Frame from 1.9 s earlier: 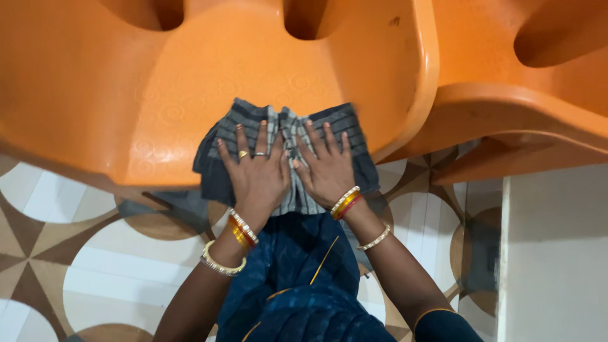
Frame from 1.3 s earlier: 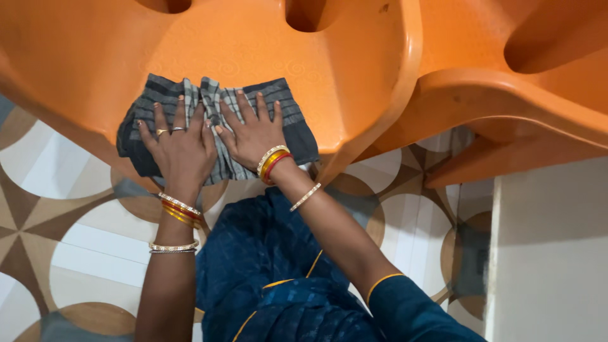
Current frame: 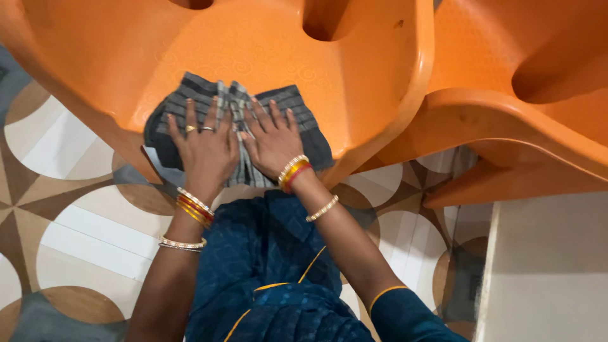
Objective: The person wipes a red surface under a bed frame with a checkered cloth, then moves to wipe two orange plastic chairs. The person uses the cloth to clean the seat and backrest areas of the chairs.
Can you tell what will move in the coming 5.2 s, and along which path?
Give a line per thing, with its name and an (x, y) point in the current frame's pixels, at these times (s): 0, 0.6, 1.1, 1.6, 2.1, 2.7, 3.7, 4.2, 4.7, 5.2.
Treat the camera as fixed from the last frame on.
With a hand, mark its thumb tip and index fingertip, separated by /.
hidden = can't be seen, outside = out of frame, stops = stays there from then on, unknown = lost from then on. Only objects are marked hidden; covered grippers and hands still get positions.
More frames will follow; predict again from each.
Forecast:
gray checkered cloth: (237, 131) (248, 128) (210, 127) (279, 135) (212, 116) (269, 141) (198, 112) (178, 107) (197, 109) (264, 127)
left hand: (234, 129)/(231, 111) (243, 121)/(241, 100) (205, 125)/(198, 105) (273, 129)/(273, 109) (203, 110)/(198, 90) (265, 138)/(263, 118) (185, 118)/(182, 112) unknown
right hand: (244, 136)/(247, 109) (252, 129)/(265, 104) (217, 128)/(220, 100) (285, 138)/(291, 116) (217, 116)/(223, 90) (275, 144)/(283, 119) (221, 140)/(222, 137) (264, 151)/(265, 149) (244, 120)/(251, 123) (289, 120)/(308, 102)

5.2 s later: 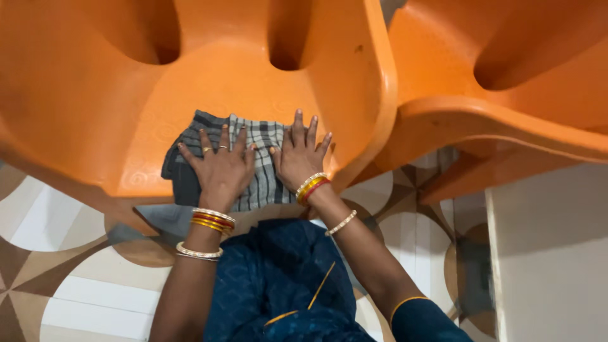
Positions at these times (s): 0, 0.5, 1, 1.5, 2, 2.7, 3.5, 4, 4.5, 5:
gray checkered cloth: (249, 163) (231, 160) (248, 160) (238, 138) (260, 168) (214, 144) (258, 162) (175, 173) (243, 163) (228, 132)
left hand: (250, 150)/(242, 130) (229, 147)/(211, 130) (245, 156)/(235, 134) (242, 133)/(233, 115) (260, 173)/(255, 149) (214, 142)/(211, 124) (255, 160)/(252, 139) (178, 184)/(170, 159) (241, 159)/(239, 137) (229, 131)/(225, 114)
right hand: (272, 153)/(287, 132) (266, 125)/(277, 103) (270, 149)/(274, 137) (246, 130)/(248, 110) (264, 174)/(265, 149) (217, 141)/(222, 120) (259, 158)/(264, 137) (178, 183)/(181, 151) (246, 156)/(250, 135) (232, 128)/(234, 111)

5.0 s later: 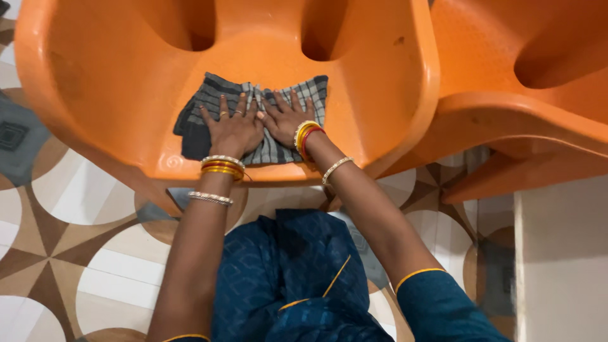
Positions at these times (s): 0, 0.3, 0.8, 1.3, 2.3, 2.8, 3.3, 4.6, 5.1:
gray checkered cloth: (257, 120) (280, 155) (284, 110) (279, 129) (267, 95) (273, 155) (288, 128) (249, 124) (254, 136)
left hand: (258, 119)/(254, 102) (285, 151)/(276, 127) (286, 110)/(283, 93) (282, 126)/(278, 108) (271, 94)/(267, 78) (279, 162)/(273, 135) (289, 128)/(287, 107) (250, 124)/(246, 102) (259, 137)/(253, 117)
right hand: (261, 117)/(263, 99) (288, 150)/(288, 128) (289, 107)/(293, 91) (286, 124)/(288, 105) (273, 93)/(276, 75) (281, 161)/(284, 135) (294, 124)/(296, 106) (254, 120)/(255, 101) (259, 130)/(262, 113)

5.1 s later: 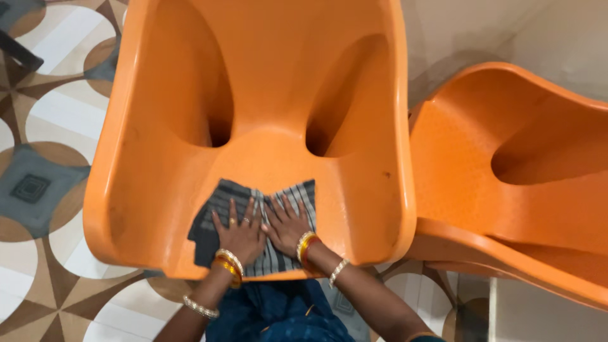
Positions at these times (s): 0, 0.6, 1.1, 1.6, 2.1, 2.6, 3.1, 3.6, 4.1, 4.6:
gray checkered cloth: (258, 228) (288, 187) (259, 172) (281, 163) (263, 155) (279, 168) (266, 153) (266, 145) (262, 154) (267, 144)
left hand: (263, 231)/(258, 208) (289, 189)/(290, 170) (263, 172)/(258, 153) (281, 162)/(283, 144) (263, 154)/(257, 136) (278, 168)/(280, 149) (265, 151)/(260, 134) (266, 148)/(263, 130) (265, 151)/(259, 133) (272, 140)/(268, 123)
right hand: (263, 227)/(266, 205) (292, 186)/(299, 168) (263, 168)/(266, 151) (283, 160)/(290, 145) (265, 151)/(267, 136) (280, 165)/(288, 150) (269, 147)/(274, 132) (270, 143)/(273, 128) (268, 149)/(275, 134) (275, 137)/(280, 123)

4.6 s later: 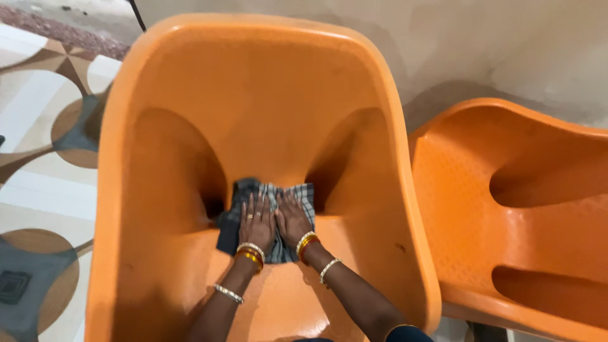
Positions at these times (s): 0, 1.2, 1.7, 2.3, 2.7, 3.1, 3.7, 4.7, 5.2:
gray checkered cloth: (270, 219) (245, 71) (312, 93) (243, 100) (304, 106) (234, 85) (287, 117) (278, 120) (198, 106)
left hand: (274, 215)/(267, 196) (256, 73)/(250, 42) (314, 100)/(321, 72) (251, 107)/(245, 81) (306, 112)/(315, 87) (249, 91)/(241, 63) (289, 119)/(291, 94) (274, 123)/(277, 98) (202, 104)/(188, 75)
right hand: (277, 212)/(279, 194) (266, 66)/(282, 31) (324, 85)/(359, 61) (256, 93)/(261, 60) (316, 102)/(345, 77) (255, 77)/(264, 45) (304, 110)/(324, 85) (282, 124)/(290, 96) (210, 108)/(204, 79)

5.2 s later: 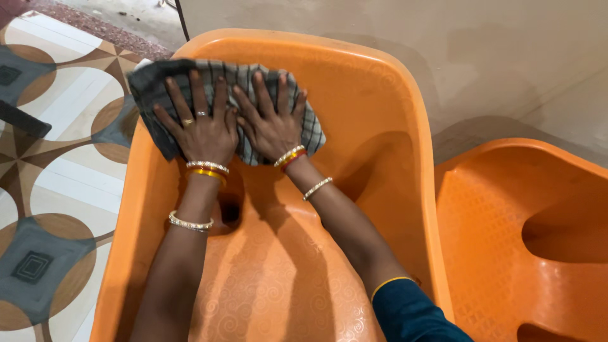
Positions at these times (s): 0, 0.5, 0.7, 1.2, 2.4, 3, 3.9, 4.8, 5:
gray checkered cloth: (228, 112) (307, 151) (313, 111) (267, 157) (298, 175) (290, 125) (294, 125) (297, 136) (270, 138)
left hand: (232, 111)/(223, 81) (304, 155)/(310, 133) (314, 116)/(320, 90) (266, 161)/(264, 139) (294, 177)/(300, 158) (289, 128)/(292, 107) (289, 133)/(292, 110) (292, 147)/(295, 125) (269, 147)/(266, 126)
right hand: (240, 116)/(238, 87) (311, 153)/(322, 130) (323, 116)/(339, 90) (276, 155)/(274, 134) (302, 172)/(308, 152) (299, 125)/(308, 100) (298, 125)/(312, 101) (300, 138)/(314, 114) (274, 139)/(278, 116)

